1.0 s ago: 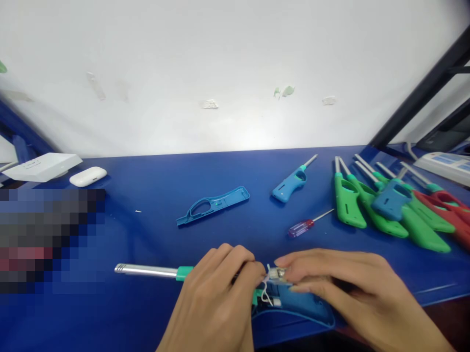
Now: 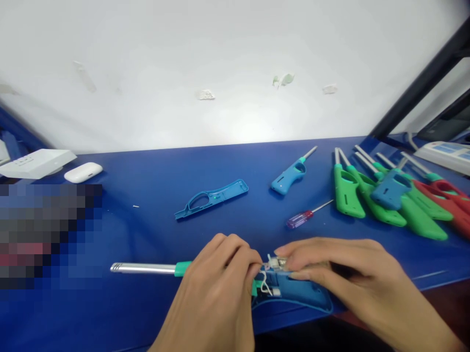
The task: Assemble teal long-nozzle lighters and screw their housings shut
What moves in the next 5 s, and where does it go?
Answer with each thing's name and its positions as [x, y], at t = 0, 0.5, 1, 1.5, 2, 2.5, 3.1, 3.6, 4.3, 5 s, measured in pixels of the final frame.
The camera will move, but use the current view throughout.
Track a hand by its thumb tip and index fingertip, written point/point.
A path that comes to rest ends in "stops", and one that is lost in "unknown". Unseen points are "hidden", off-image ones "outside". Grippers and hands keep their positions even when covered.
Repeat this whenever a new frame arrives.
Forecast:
teal long-nozzle lighter: [256, 287] [256, 289] [256, 290] [252, 295] [249, 282] [249, 281] [251, 282] [244, 273] stops
clear lighter fuel tank: [295, 265] [296, 267] [296, 268] [300, 267] [299, 273] [298, 273] [295, 274] [291, 273] stops
left hand: [243, 263]/[265, 274] [238, 268]/[261, 286] [238, 267]/[263, 282] [257, 302]/[261, 264] [248, 283]/[261, 277] [248, 282]/[262, 270] [251, 281]/[263, 281] [249, 284]/[269, 273] [236, 289]/[262, 286] [236, 286]/[260, 290]
right hand: [291, 267]/[287, 280] [289, 267]/[285, 279] [288, 268]/[284, 275] [288, 273]/[278, 271] [289, 286]/[280, 285] [288, 281]/[275, 273] [292, 272]/[274, 270] [293, 284]/[270, 271] [291, 271]/[274, 272] [291, 251]/[285, 252]

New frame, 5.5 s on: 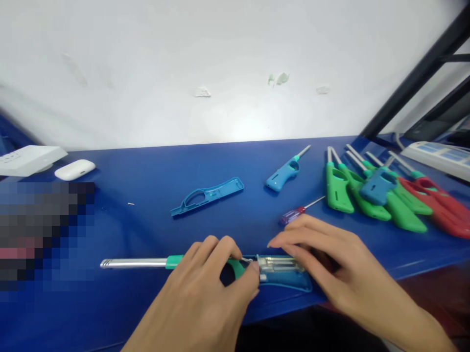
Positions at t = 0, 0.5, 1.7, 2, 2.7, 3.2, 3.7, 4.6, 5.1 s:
teal long-nozzle lighter: [237, 269] [236, 266] [235, 266] [241, 271] [242, 260] [227, 266] [230, 268] [239, 262] [240, 262]
teal lighter housing cover: [209, 196] [209, 196] [209, 196] [209, 196] [209, 196] [213, 197] [251, 228] [261, 257] [260, 257]
left hand: [231, 279]/[251, 285] [231, 278]/[257, 267] [235, 275]/[266, 261] [244, 271]/[260, 248] [248, 271]/[257, 249] [181, 254]/[210, 230] [175, 249]/[200, 230] [197, 256]/[220, 247] [202, 256]/[220, 250]
right hand: [288, 243]/[269, 249] [293, 245]/[265, 245] [280, 249]/[271, 248] [282, 245]/[276, 245] [283, 220]/[270, 218] [233, 195]/[215, 196] [266, 237]/[246, 212] [279, 267]/[269, 246] [281, 264]/[267, 247]

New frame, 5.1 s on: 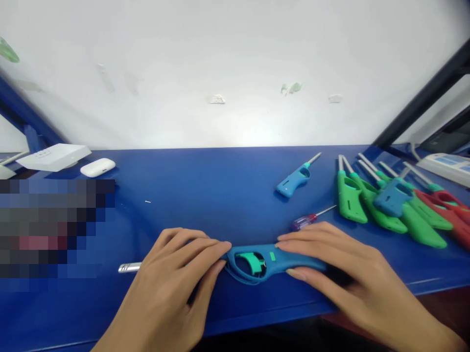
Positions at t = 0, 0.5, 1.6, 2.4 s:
left hand: [218, 255]/[235, 251] [213, 259]/[231, 254] [214, 261]/[230, 250] [226, 268]/[239, 248]

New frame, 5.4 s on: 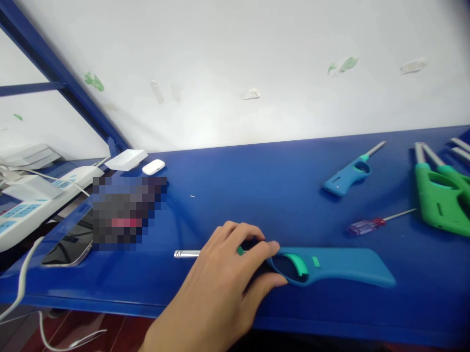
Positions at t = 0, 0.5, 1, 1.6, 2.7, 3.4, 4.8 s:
teal long-nozzle lighter: [295, 265] [295, 264] [294, 259] [297, 261] [296, 263] [294, 265] [291, 274]
teal lighter housing cover: [319, 265] [318, 264] [317, 262] [319, 263] [319, 265] [320, 273] [313, 282]
left hand: [280, 272]/[282, 253] [280, 273]/[282, 251] [273, 268]/[279, 241] [272, 267]/[281, 243] [271, 267]/[280, 243] [280, 277]/[285, 241] [268, 266]/[285, 267]

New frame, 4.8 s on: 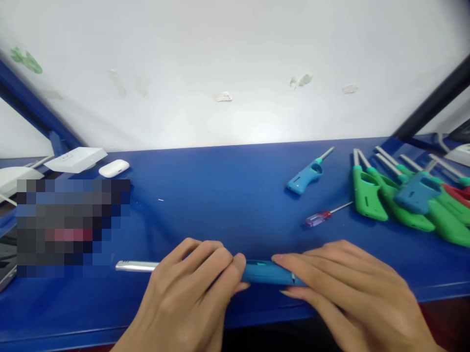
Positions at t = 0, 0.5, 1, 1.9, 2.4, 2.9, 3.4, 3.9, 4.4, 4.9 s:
teal long-nozzle lighter: [253, 272] [266, 261] [281, 266] [280, 280] [279, 277] [263, 266] [262, 277] [271, 262] [269, 271] [263, 260]
teal lighter housing cover: [272, 277] [288, 266] [308, 269] [302, 282] [302, 279] [289, 265] [285, 279] [304, 264] [303, 271] [293, 262]
left hand: [232, 267]/[248, 265] [234, 262]/[243, 229] [218, 247]/[235, 228] [215, 271]/[247, 255] [224, 267]/[255, 246] [220, 269]/[256, 249] [234, 299]/[257, 271] [222, 257]/[243, 237] [228, 303]/[244, 254] [207, 255]/[243, 234]
right hand: [303, 274]/[282, 269] [305, 271]/[294, 258] [325, 260]/[311, 246] [311, 273]/[304, 255] [297, 264]/[293, 273] [290, 286]/[282, 258] [299, 300]/[281, 264] [300, 272]/[291, 249] [302, 282]/[288, 253] [307, 277]/[294, 240]

